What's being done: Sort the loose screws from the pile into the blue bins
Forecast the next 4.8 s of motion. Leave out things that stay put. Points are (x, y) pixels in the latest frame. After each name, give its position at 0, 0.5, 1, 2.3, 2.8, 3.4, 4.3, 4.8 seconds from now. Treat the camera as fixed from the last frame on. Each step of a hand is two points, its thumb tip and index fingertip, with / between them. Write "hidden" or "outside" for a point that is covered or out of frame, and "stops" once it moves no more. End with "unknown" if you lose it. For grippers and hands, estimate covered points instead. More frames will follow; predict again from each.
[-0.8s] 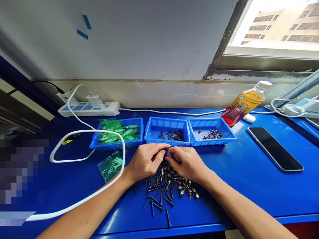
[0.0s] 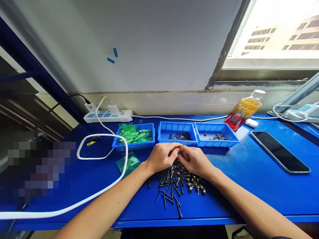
left hand: (177, 149)/(184, 147) (177, 149)/(182, 146) (174, 148)/(180, 146) (175, 152)/(178, 148) (176, 152)/(175, 153) (176, 153)/(174, 156) stops
right hand: (178, 154)/(179, 157) (178, 153)/(177, 156) (176, 153)/(175, 154) (176, 152)/(175, 148) stops

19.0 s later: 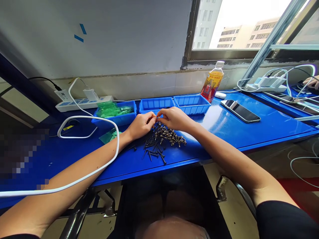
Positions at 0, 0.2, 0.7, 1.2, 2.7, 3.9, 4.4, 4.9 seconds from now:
left hand: (157, 119)/(154, 125) (157, 118)/(154, 125) (157, 119)/(154, 126) (157, 120)/(154, 126) (157, 120)/(157, 119) (154, 117)/(154, 122) stops

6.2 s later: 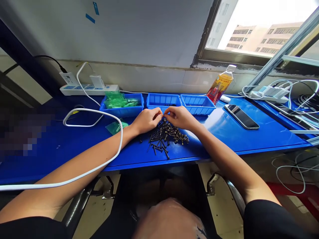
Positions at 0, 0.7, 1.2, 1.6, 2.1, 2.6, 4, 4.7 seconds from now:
small dark metal screw: (163, 115) (163, 115) (162, 115) (162, 114) (162, 113) (183, 93) (163, 116) (162, 114)
right hand: (165, 116)/(164, 117) (164, 117)/(163, 118) (164, 117)/(162, 117) (162, 115)/(161, 116) (161, 114)/(161, 114) (176, 98)/(173, 95) (164, 115)/(164, 116) (163, 115)/(162, 116)

